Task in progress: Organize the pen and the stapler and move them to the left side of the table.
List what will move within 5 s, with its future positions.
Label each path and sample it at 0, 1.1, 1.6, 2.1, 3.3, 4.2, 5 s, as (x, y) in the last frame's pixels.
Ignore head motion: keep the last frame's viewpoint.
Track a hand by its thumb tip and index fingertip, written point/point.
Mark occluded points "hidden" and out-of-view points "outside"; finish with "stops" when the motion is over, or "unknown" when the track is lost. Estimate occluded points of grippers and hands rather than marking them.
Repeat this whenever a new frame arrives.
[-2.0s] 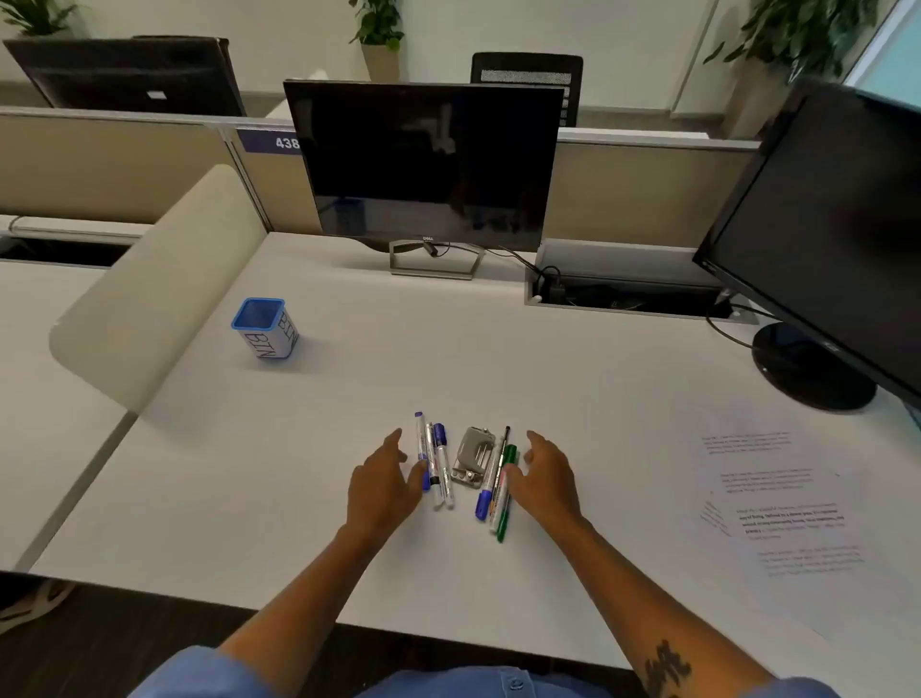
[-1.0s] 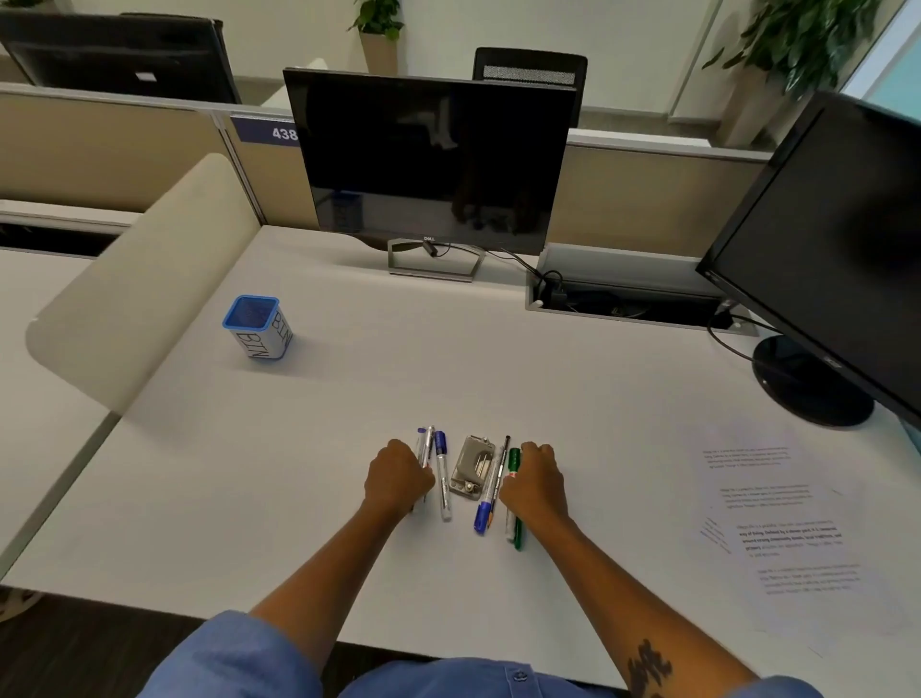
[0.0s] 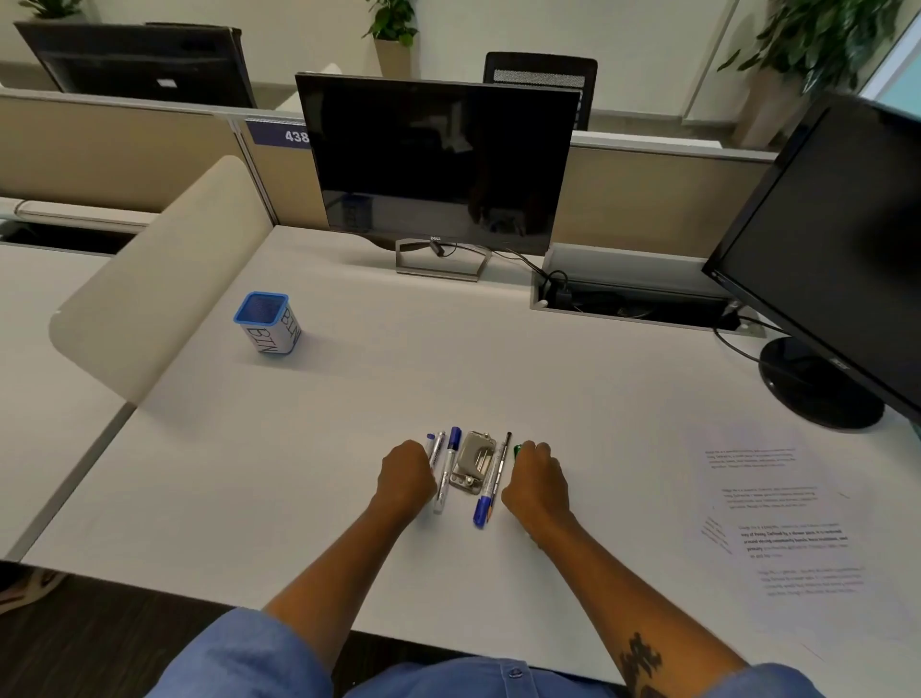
pair of white and blue pens: (435, 453) (302, 430) (190, 427) (171, 427) (164, 447) stops
green-capped white marker: (517, 461) (356, 447) (223, 454) (181, 448) stops
left hand: (424, 475)/(420, 469) (296, 445)/(282, 453) (186, 442)/(174, 453) (174, 444)/(157, 441) (415, 444)/(400, 419) (454, 476)/(446, 459) (456, 480)/(448, 463)
right hand: (509, 489)/(519, 459) (345, 438)/(361, 416) (215, 439)/(238, 420) (174, 436)/(206, 415) (440, 409)/(445, 398) (528, 475)/(537, 467) (501, 465)/(524, 442)

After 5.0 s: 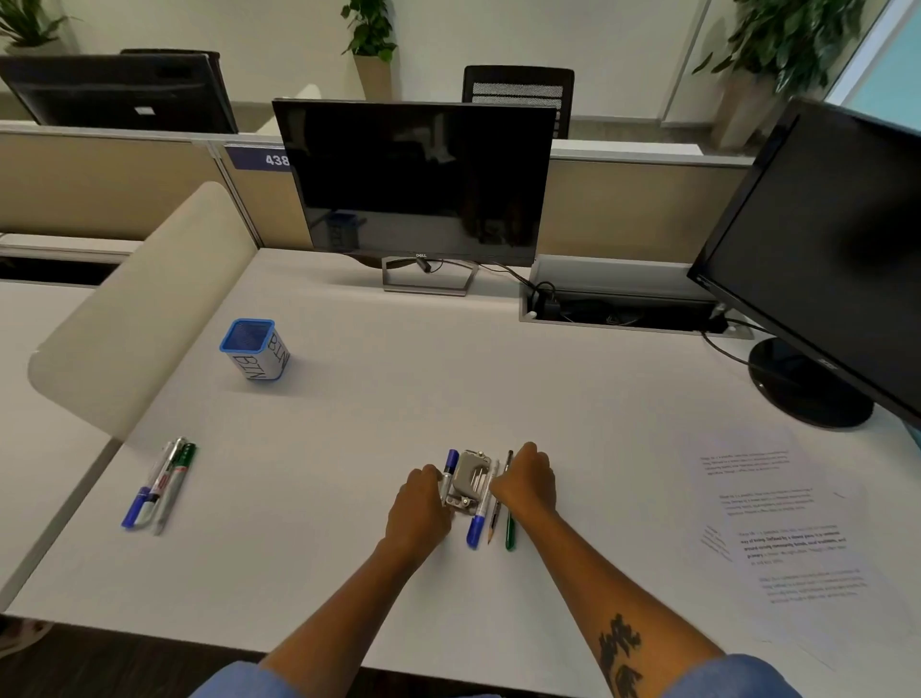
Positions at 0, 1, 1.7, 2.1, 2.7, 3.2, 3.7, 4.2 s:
blue-capped white marker: (446, 484) (437, 485) (437, 487) (432, 487) (431, 485) (430, 485) (428, 485) (383, 459)
bunch of blue marker, pencil and green pen: (499, 505) (509, 504) (498, 509) (510, 480) (540, 489) (547, 486) (552, 489) (527, 440)
left hand: (451, 501)/(442, 484) (437, 511)/(432, 486) (435, 512)/(430, 489) (430, 509)/(425, 486) (428, 507)/(423, 484) (429, 508)/(424, 485) (423, 508)/(420, 486) (381, 483)/(378, 464)
right hand: (496, 483)/(518, 458) (503, 481)/(514, 474) (489, 480)/(500, 479) (514, 482)/(513, 463) (515, 477)/(517, 460) (517, 477)/(516, 463) (531, 500)/(522, 490) (516, 450)/(504, 439)

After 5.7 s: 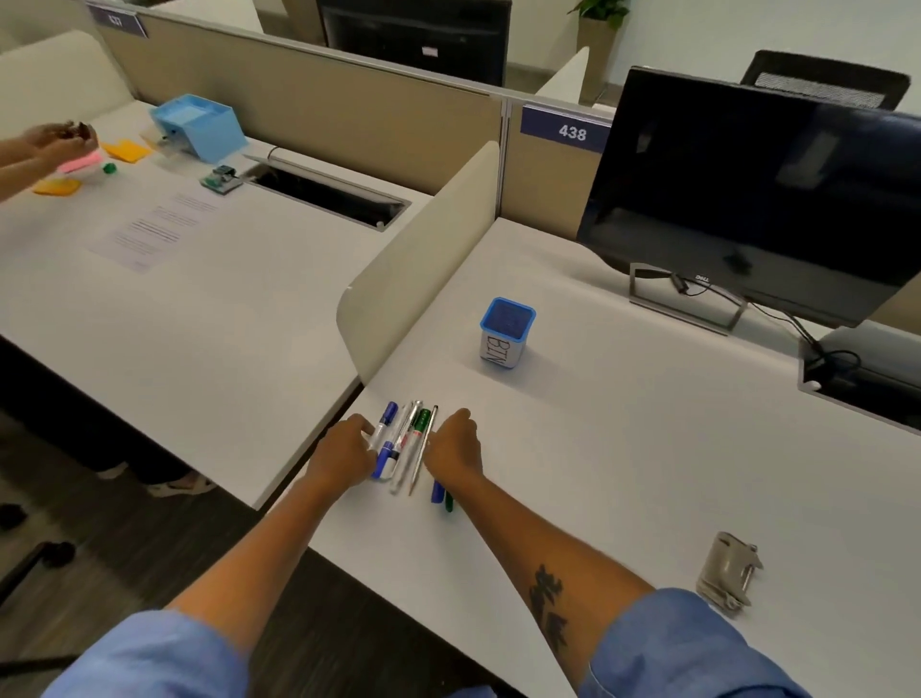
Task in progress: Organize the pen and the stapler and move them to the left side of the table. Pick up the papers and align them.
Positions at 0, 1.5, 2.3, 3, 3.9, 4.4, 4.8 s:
blue-capped white marker: (377, 436) (388, 456) hidden hidden hidden hidden hidden
left hand: (374, 454)/(371, 436) (519, 443)/(483, 402) outside/(920, 566) outside outside outside outside
right hand: (435, 445)/(450, 423) (575, 471)/(608, 421) outside outside outside outside outside

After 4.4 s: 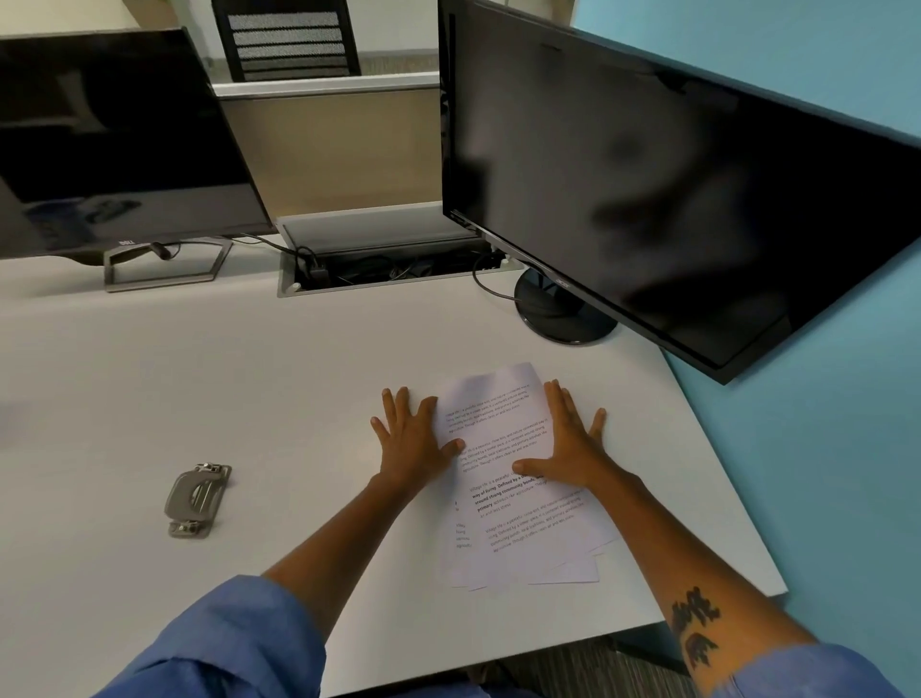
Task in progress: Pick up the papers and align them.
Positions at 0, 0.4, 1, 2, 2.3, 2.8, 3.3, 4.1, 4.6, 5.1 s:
stack of printed papers: (511, 479) (506, 476) (472, 470) (366, 391) (349, 396) (348, 397) (333, 411) (353, 395) (363, 418) (352, 426)
left hand: (465, 440)/(433, 401) (485, 442)/(475, 423) (428, 424)/(418, 417) (314, 401)/(288, 380) (297, 414)/(276, 400) (286, 425)/(270, 406) (280, 394)/(277, 389) (264, 415)/(254, 395) (272, 437)/(265, 415) (282, 385)/(285, 381)
right hand: (510, 458)/(554, 380) (509, 456)/(554, 383) (505, 431)/(500, 425) (402, 398)/(421, 366) (386, 408)/(402, 381) (373, 413)/(400, 379) (365, 366)/(364, 354) (408, 407)/(424, 389) (419, 432)/(433, 415) (383, 407)/(380, 365)

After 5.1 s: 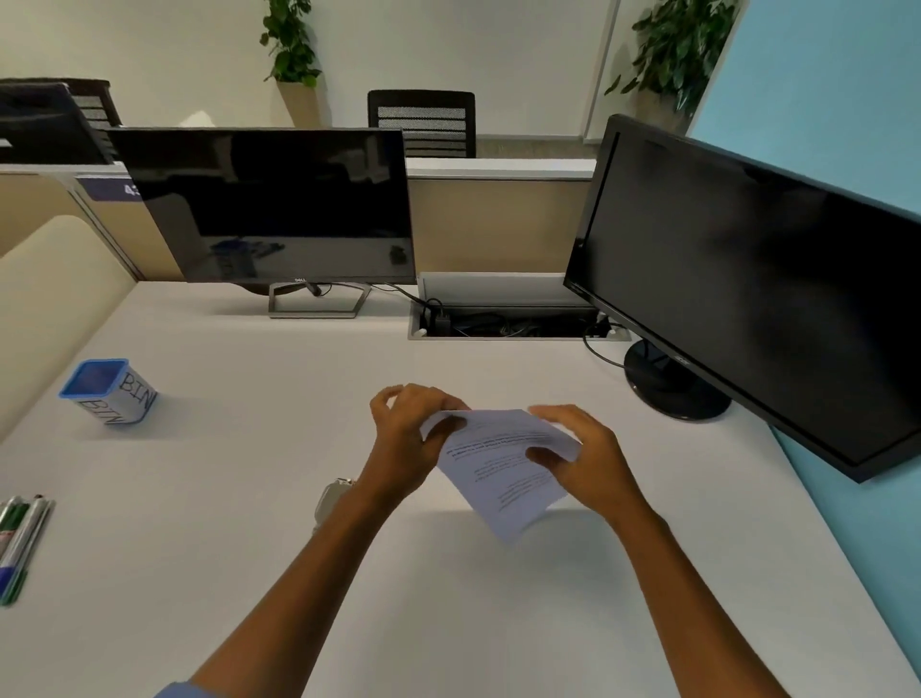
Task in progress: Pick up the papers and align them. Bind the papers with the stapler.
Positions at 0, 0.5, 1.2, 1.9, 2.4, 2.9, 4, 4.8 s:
stack of printed papers: (499, 465) (490, 413) (483, 440) (494, 444) (509, 430) (502, 463) (476, 512) (441, 528)
left hand: (463, 418)/(463, 415) (439, 410)/(428, 384) (424, 453)/(423, 435) (428, 409)/(402, 367) (417, 416)/(416, 398) (418, 464)/(413, 451) (422, 449)/(428, 439) (317, 493)/(317, 481)
right hand: (533, 451)/(535, 413) (530, 427)/(535, 420) (515, 462)/(525, 450) (557, 434)/(556, 433) (580, 443)/(594, 425) (555, 486)/(571, 475) (505, 486)/(519, 500) (484, 513)/(482, 508)

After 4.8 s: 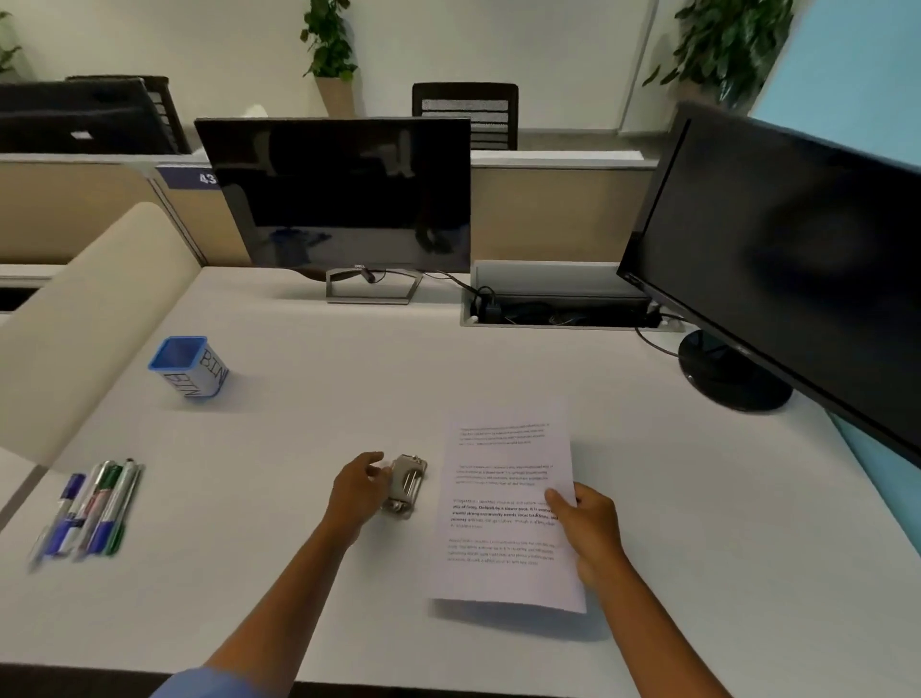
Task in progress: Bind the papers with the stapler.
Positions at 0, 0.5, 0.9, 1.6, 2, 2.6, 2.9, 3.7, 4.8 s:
stack of printed papers: (507, 504) (493, 508) (493, 506) (477, 498) stops
left hand: (386, 467)/(383, 456) (397, 480)/(400, 473) (398, 481)/(401, 472) (399, 482)/(402, 473) (398, 482)/(401, 473) (400, 480)/(398, 474) (394, 443)/(387, 449) (398, 443)/(373, 427) (395, 446)/(367, 428)
right hand: (549, 491)/(547, 486) (536, 494)/(536, 490) (532, 489)/(532, 483) (516, 481)/(515, 476) (514, 485)/(513, 480) (510, 490)/(512, 484) (510, 491)/(511, 484) (508, 489)/(509, 480) (508, 485)/(507, 475)

